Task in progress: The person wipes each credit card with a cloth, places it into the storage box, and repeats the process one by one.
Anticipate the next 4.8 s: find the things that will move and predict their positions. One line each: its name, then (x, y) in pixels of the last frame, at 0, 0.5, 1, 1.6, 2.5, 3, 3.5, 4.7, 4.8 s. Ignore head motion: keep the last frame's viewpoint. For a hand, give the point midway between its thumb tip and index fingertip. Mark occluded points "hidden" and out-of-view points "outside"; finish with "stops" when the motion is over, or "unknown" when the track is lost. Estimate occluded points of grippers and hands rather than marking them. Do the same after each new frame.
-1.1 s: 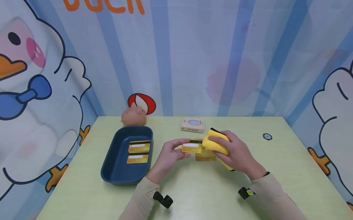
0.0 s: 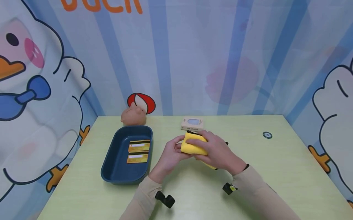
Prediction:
yellow cloth with black edge: (194, 145) (193, 146) (199, 144) (207, 142) (212, 144) (216, 145) (216, 146) stops
gold credit card: (185, 145) (184, 145) (183, 145) (183, 143) (163, 137) (144, 135) (133, 144) (139, 146) (139, 146)
left hand: (189, 141) (190, 142) (187, 140) (183, 138) (161, 134) (143, 132) (133, 139) (136, 146) (136, 146)
right hand: (188, 147) (187, 147) (192, 147) (199, 143) (204, 145) (208, 147) (209, 147) stops

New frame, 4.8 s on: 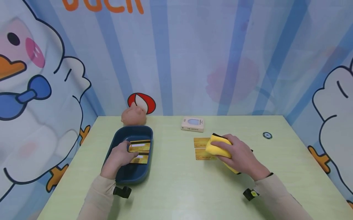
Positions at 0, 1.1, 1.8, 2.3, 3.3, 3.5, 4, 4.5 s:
gold credit card: (206, 155) (206, 155) (206, 155) (207, 155) (204, 158) (203, 157) (203, 157) (198, 153)
left hand: (136, 146) (163, 134) (195, 148) (198, 149) (196, 152) (195, 152) (195, 151) (191, 147)

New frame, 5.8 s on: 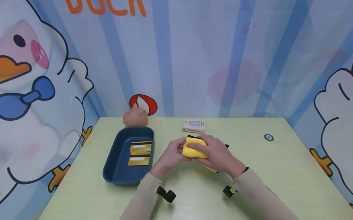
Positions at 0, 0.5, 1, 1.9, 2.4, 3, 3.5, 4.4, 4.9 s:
yellow cloth with black edge: (195, 148) (195, 146) (203, 144) (215, 145) (216, 144) (216, 144) (216, 144) (214, 144) (199, 142)
gold credit card: (181, 148) (184, 146) (187, 145) (191, 146) (191, 146) (191, 147) (192, 150) (190, 148) (185, 146)
left hand: (192, 145) (191, 144) (189, 142) (188, 144) (185, 142) (185, 143) (186, 144) (186, 144) (188, 141)
right hand: (189, 150) (190, 148) (197, 145) (206, 145) (208, 145) (208, 145) (208, 145) (206, 145) (194, 144)

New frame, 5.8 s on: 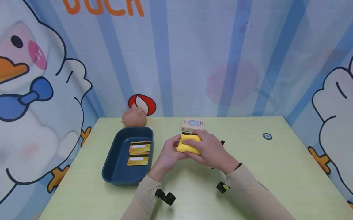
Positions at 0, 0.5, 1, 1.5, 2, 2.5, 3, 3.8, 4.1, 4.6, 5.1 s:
yellow cloth with black edge: (190, 144) (200, 143) (207, 143) (215, 142) (219, 141) stops
gold credit card: (184, 144) (185, 144) (188, 146) (178, 142) (152, 138) (135, 149) (135, 165) (133, 172) stops
left hand: (189, 141) (188, 140) (184, 141) (174, 137) (150, 134) (135, 143) (135, 156) (133, 162) (136, 163) (153, 146) (181, 141)
right hand: (184, 146) (192, 145) (198, 145) (205, 143) (210, 142) stops

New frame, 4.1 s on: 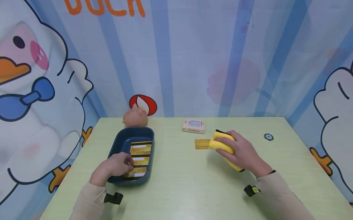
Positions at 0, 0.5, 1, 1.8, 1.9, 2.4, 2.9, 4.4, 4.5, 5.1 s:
left hand: (137, 163) (154, 146) (182, 142) (192, 141) (193, 141) (195, 141) (197, 140) (195, 144) stops

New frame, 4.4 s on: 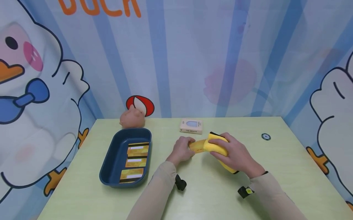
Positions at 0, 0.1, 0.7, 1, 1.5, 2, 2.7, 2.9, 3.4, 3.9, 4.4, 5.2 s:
yellow cloth with black edge: (216, 144) (216, 144) (215, 145) (213, 144) (204, 141) (194, 145) (194, 146) (194, 146) (197, 146) (203, 146) (207, 145) (212, 144)
gold credit card: (198, 147) (198, 147) (198, 148) (196, 147) (190, 146) hidden hidden hidden (183, 146) (185, 146) stops
left hand: (193, 144) (193, 144) (192, 144) (191, 143) (188, 142) (189, 142) (190, 143) (189, 144) (187, 142) (185, 141) (183, 141) (181, 143)
right hand: (207, 145) (207, 146) (206, 146) (203, 144) (196, 143) (187, 147) (188, 147) (188, 148) (191, 148) (195, 148) (199, 146) (203, 145)

